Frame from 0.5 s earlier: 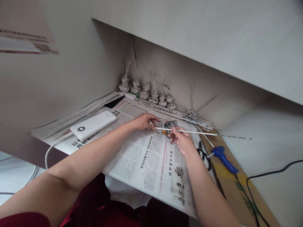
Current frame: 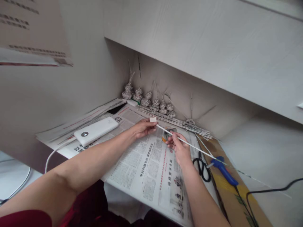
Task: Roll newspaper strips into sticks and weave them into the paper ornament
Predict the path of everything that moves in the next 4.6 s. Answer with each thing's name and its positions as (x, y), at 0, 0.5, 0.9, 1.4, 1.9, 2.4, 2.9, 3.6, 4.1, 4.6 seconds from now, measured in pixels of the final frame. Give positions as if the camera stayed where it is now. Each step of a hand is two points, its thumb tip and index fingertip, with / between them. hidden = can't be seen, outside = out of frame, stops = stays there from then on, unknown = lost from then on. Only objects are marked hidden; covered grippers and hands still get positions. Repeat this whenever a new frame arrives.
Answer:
rolled newspaper stick: (205, 153) (184, 141) (177, 142) (178, 174) (171, 177) (172, 174) (161, 189) (166, 186) (170, 178) (166, 183)
left hand: (157, 124)/(157, 120) (142, 109)/(142, 111) (137, 107)/(137, 109) (141, 108)/(141, 109) (144, 110)/(145, 111) (145, 110)/(146, 112) (147, 112)/(148, 113) stops
right hand: (174, 135)/(171, 133) (159, 142)/(156, 141) (170, 147)/(169, 135) (183, 183)/(181, 192) (173, 181)/(171, 186) (169, 186)/(169, 185) (168, 194)/(162, 207) (171, 197)/(167, 209) (172, 184)/(168, 187) (171, 190)/(163, 194)

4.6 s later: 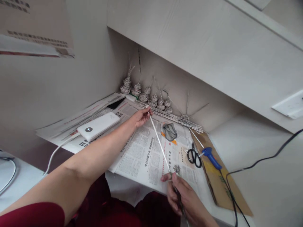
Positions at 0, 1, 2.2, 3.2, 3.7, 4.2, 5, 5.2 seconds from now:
rolled newspaper stick: (169, 170) (177, 166) (173, 167) (169, 169) (168, 162) (172, 161) (173, 164) (171, 161)
right hand: (173, 175)/(166, 179) (181, 176)/(177, 175) (174, 172)/(173, 175) (170, 163)/(169, 173) (166, 153)/(165, 161) (165, 154)/(165, 159) (163, 151)/(163, 154) (164, 146)/(162, 150)

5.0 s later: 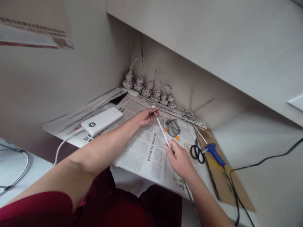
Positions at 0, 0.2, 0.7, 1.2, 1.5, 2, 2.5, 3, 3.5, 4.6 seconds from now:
rolled newspaper stick: (176, 160) (174, 157) (169, 166) (172, 164) (170, 162) (172, 157) (173, 162) (173, 162) (176, 161) (176, 164)
left hand: (156, 108)/(156, 109) (155, 108)/(156, 108) (157, 111)/(158, 111) (158, 111)/(159, 111) (158, 112)/(158, 113) (158, 111)/(158, 113) (161, 116)/(162, 116) (160, 115)/(162, 115) (160, 113)/(162, 113) (164, 118)/(165, 119)
right hand: (166, 147)/(166, 150) (167, 142)/(165, 146) (164, 145)/(163, 151) (165, 139)/(165, 147) (161, 138)/(160, 144) (164, 131)/(162, 139) (163, 134)/(161, 140) (167, 131)/(164, 139) (169, 131)/(167, 139) (170, 130)/(168, 138)

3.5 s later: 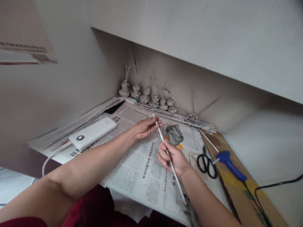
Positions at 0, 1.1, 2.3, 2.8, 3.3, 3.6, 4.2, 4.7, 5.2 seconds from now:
rolled newspaper stick: (176, 178) (176, 182) (173, 184) (177, 182) (178, 178) (174, 181) (171, 182) (174, 181) (174, 182)
left hand: (156, 119)/(158, 119) (161, 124)/(162, 125) (162, 128)/(163, 129) (161, 125)/(163, 125) (157, 121)/(160, 121) (157, 120)/(159, 120) (161, 125)/(162, 126) (162, 128)/(163, 128) (162, 128)/(163, 129)

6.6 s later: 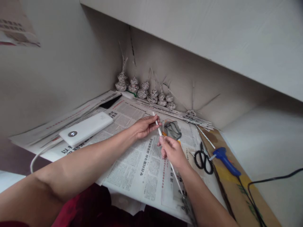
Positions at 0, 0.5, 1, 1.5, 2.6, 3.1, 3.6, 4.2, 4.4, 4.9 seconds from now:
rolled newspaper stick: (175, 174) (173, 175) (175, 178) (172, 183) (174, 180) (177, 184) (175, 184) (172, 184) stops
left hand: (157, 118)/(158, 119) (155, 114)/(156, 116) (153, 113)/(155, 114) (159, 120)/(162, 121) (156, 116)/(158, 117) (160, 124)/(162, 123) (163, 127)/(164, 127) (164, 129)/(164, 128) stops

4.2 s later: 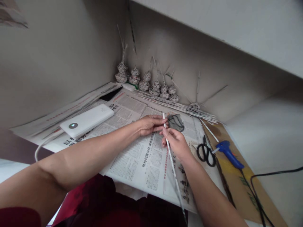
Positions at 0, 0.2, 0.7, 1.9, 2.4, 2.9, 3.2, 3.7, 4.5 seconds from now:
rolled newspaper stick: (175, 175) (174, 175) (175, 176) (180, 190) (178, 190) (177, 186) (176, 186) (174, 174) (174, 172)
left hand: (166, 121)/(167, 120) (166, 121)/(166, 120) (167, 123)/(167, 121) (171, 131)/(172, 130) (171, 132)/(173, 130) (169, 128)/(171, 127) (170, 130)/(169, 128) (171, 130)/(169, 128) (173, 130)/(168, 129)
right hand: (165, 129)/(162, 135) (166, 128)/(162, 135) (168, 127)/(165, 135) (172, 126)/(172, 127) (171, 126)/(172, 127) (171, 127)/(171, 127) (170, 127)/(169, 129) (170, 127)/(170, 130) (170, 127)/(170, 131)

